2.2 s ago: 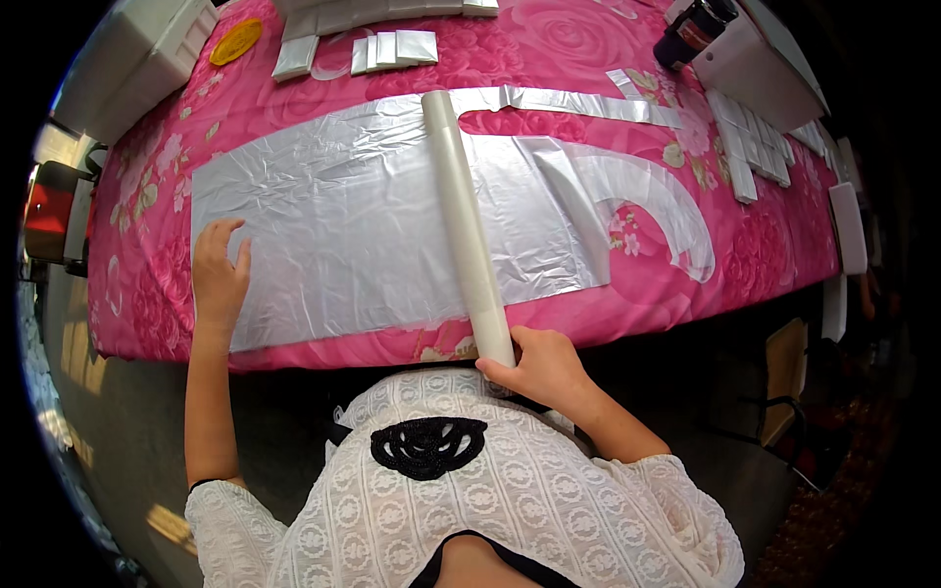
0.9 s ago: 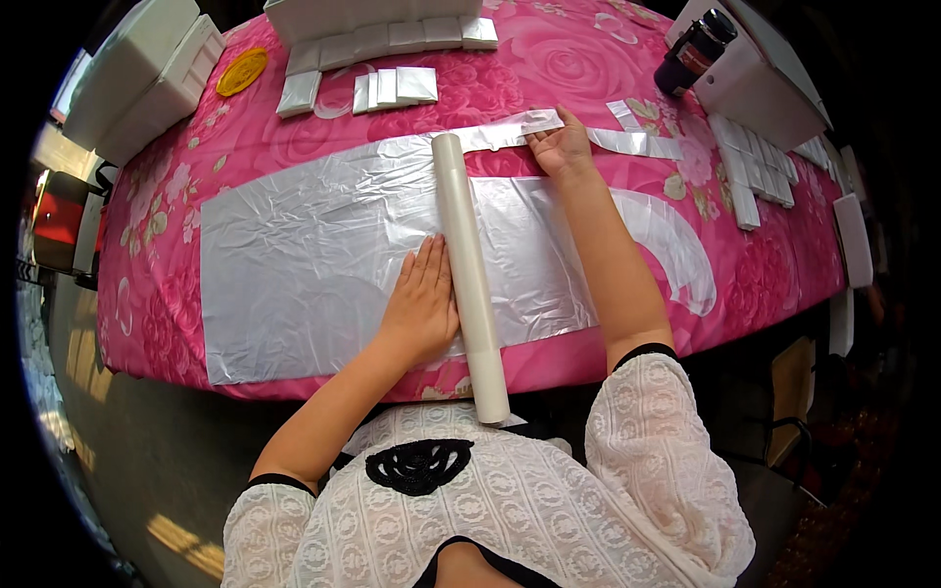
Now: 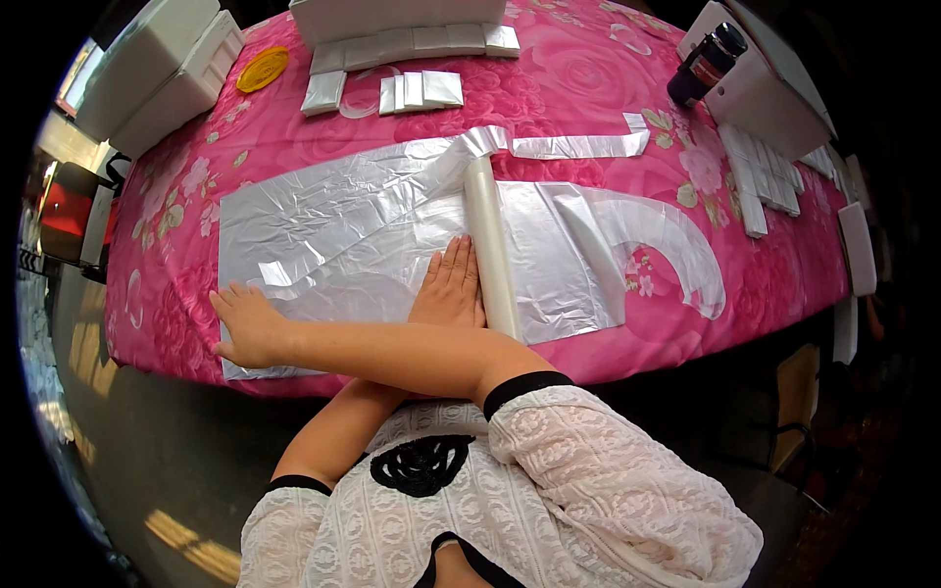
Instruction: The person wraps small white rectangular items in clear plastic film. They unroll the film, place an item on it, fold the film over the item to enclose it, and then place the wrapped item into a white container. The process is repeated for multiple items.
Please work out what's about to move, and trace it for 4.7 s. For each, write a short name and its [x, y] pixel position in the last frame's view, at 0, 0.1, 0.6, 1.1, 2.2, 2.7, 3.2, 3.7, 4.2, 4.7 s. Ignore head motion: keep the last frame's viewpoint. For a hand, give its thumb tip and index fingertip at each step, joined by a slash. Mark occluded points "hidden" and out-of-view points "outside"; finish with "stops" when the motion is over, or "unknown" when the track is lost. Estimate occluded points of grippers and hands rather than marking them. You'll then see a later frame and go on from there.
white plastic tube: [496, 279] [496, 279] [496, 279] [496, 279] [499, 276] [498, 275] [498, 275] [447, 275] [370, 291] [254, 309]
thin white plastic apron: [390, 262] [385, 263] [387, 268] [383, 266] [385, 262] [385, 262] [382, 265] [356, 267] [312, 275] [240, 293]
left hand: [478, 299]/[470, 246] [477, 299]/[471, 246] [476, 298]/[467, 247] [476, 300]/[469, 248] [332, 303]/[312, 253] [308, 308]/[285, 259] [397, 274]/[380, 220] [323, 302]/[296, 259] [280, 357]/[250, 319] [279, 411]/[245, 384]
right hand: [221, 344]/[212, 292] [230, 362]/[209, 314] [502, 172]/[509, 124] [533, 120]/[543, 78] [488, 321]/[471, 284] [518, 185]/[508, 158] [549, 236]/[542, 206] [419, 341]/[398, 306] [388, 323]/[354, 283] [249, 354]/[230, 325]

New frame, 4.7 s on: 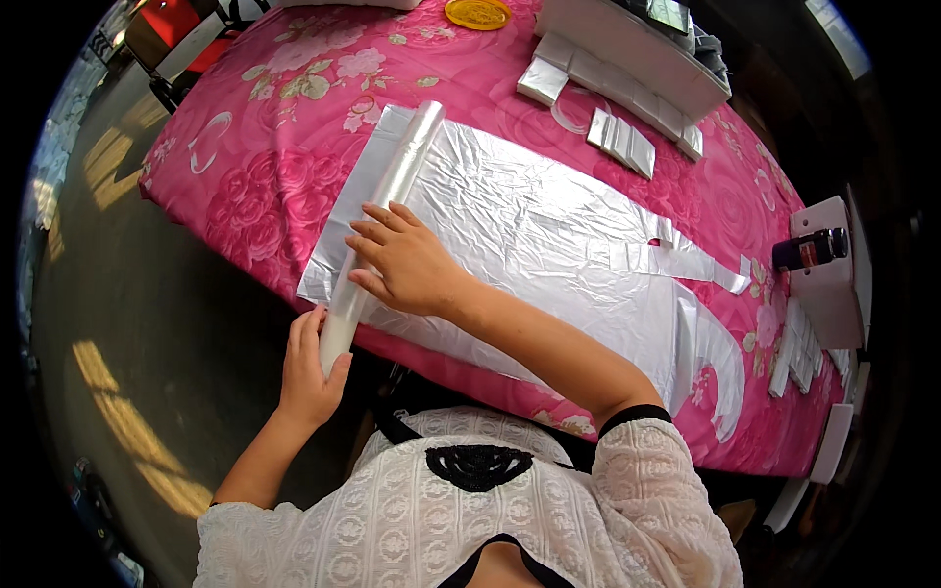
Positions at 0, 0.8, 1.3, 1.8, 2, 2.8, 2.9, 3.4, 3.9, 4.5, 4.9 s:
white plastic tube: [373, 235] [581, 238] [577, 289] [509, 356] [505, 354] [440, 385] [463, 383] [582, 334] [585, 333] [589, 355] [618, 255]
thin white plastic apron: [379, 213] [623, 201] [624, 252] [553, 330] [555, 330] [634, 308] [624, 308] [592, 309] [589, 307] [579, 317] [573, 335]
left hand: [351, 355]/[320, 306] [523, 405]/[516, 365] [526, 360]/[528, 369] [463, 408]/[455, 411] [457, 412]/[454, 408] [355, 428]/[368, 408] [376, 414]/[389, 387] [526, 398]/[562, 366] [526, 437]/[560, 393] [525, 408]/[565, 393] [532, 417]/[567, 405]
right hand: [352, 282]/[344, 237] [588, 228]/[576, 198] [568, 310]/[566, 276] [651, 263]/[646, 255] [632, 278]/[621, 279] [720, 277]/[713, 280] [708, 271]/[702, 273] [636, 241]/[632, 242] [593, 349]/[603, 319] [601, 377]/[605, 346] [625, 272]/[628, 246]

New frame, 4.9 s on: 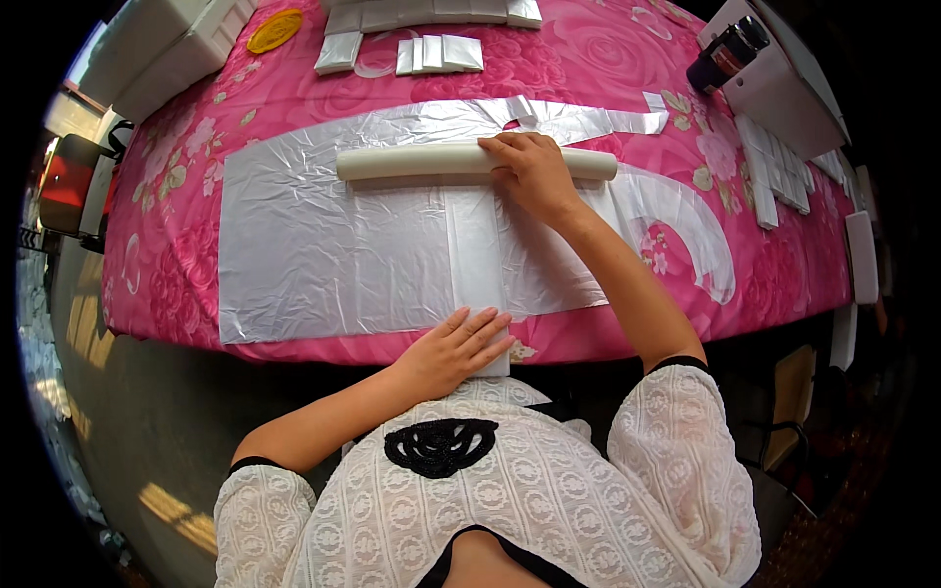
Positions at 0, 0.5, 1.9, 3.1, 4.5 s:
thin white plastic apron: [476, 262] [474, 263] [469, 235] [468, 235] [367, 368]
left hand: [476, 362]/[508, 335] [464, 368]/[493, 340] [459, 284]/[465, 262] [451, 245]/[424, 204] [368, 373]/[371, 361]
right hand: [499, 173]/[484, 146] [506, 321]/[473, 295] [496, 256]/[481, 223] [489, 235]/[499, 253] [388, 362]/[380, 348]

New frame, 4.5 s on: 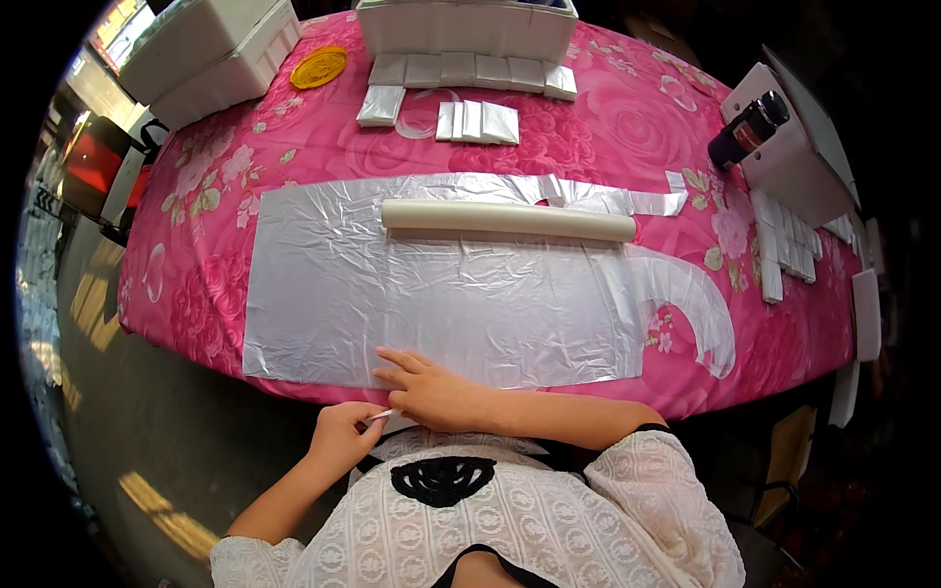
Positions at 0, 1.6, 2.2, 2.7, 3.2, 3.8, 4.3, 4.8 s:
white plastic tube: [510, 219] [510, 219] [510, 219] [510, 219] [510, 219] [501, 314] [557, 321] [645, 303]
bunch of folded white plastic packets: [478, 122] [461, 287] [435, 135] [426, 115] [418, 101] stops
thin white plastic apron: [429, 287] [429, 287] [429, 287] [429, 287] [429, 287] [429, 287] [429, 287] [455, 287]
left hand: [384, 421]/[387, 410] [483, 312]/[441, 261] [423, 291]/[385, 240] [426, 305]/[383, 246] [431, 323]/[393, 262] [512, 368]/[498, 290] [553, 329]/[538, 277] [490, 234]/[472, 223]
right hand: [404, 413]/[398, 399] [467, 317]/[476, 261] [440, 153]/[439, 159] [428, 153]/[457, 106] [431, 149]/[451, 114] [532, 350]/[533, 316] [585, 323]/[604, 281] [632, 337]/[657, 292]

